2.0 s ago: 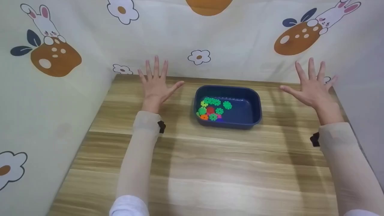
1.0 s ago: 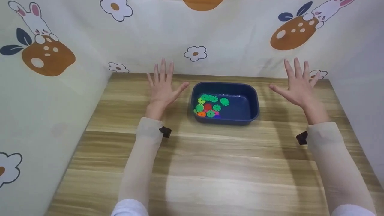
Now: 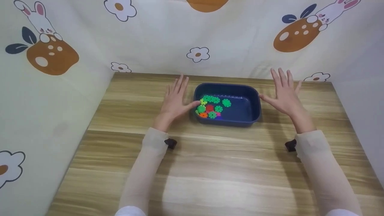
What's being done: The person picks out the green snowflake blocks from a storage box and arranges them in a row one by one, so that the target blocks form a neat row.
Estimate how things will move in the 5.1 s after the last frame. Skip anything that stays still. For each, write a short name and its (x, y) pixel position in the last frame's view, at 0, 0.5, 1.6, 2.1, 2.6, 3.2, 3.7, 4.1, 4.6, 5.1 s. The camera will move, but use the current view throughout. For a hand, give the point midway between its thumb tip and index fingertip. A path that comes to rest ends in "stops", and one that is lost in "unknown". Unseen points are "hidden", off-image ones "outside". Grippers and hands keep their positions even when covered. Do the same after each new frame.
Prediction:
right hand: (263, 84) (256, 86) (239, 96) (228, 100) (217, 107) (212, 113) (211, 117) (209, 118) (208, 114) (211, 107)

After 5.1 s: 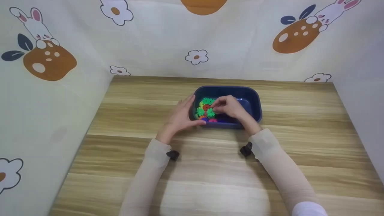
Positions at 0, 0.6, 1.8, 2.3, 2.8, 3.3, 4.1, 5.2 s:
green snowflake block: (211, 112) (220, 101) (244, 85) (252, 85) (259, 84) (264, 86) (268, 92) (268, 96)
right hand: (210, 110) (221, 100) (245, 84) (253, 83) (260, 83) (265, 86) (269, 92) (270, 96)

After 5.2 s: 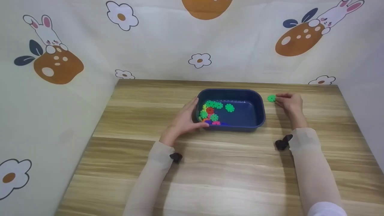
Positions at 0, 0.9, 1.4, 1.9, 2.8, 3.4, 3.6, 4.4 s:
right hand: (274, 98) (273, 97) (270, 93) (265, 89) (248, 89) (238, 93) (235, 94) (223, 101)

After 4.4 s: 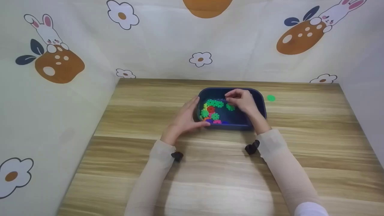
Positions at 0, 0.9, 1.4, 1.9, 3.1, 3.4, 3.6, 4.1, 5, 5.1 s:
green snowflake block: (215, 116) (215, 116) (215, 116) (214, 116) (213, 115) (215, 113) (215, 111) (221, 104) (241, 94) (243, 93)
right hand: (224, 99) (215, 109) (214, 116) (214, 118) (214, 115) (215, 112) (216, 110) (222, 103) (242, 92) (244, 92)

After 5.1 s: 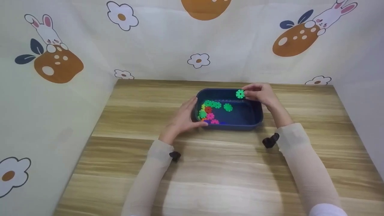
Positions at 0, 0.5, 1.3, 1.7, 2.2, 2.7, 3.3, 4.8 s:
green snowflake block: (240, 94) (249, 92) (262, 92) (266, 94) (270, 96) (273, 96) (277, 97) (275, 99)
right hand: (241, 93) (250, 91) (262, 92) (267, 95) (271, 97) (275, 97) (278, 98) (278, 100)

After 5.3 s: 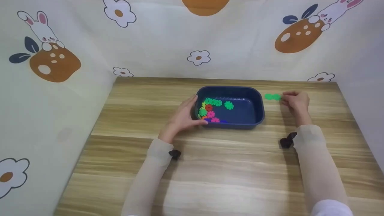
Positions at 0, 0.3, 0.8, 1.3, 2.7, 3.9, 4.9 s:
right hand: (279, 96) (279, 94) (277, 91) (267, 87) (234, 92) (206, 105) (202, 114)

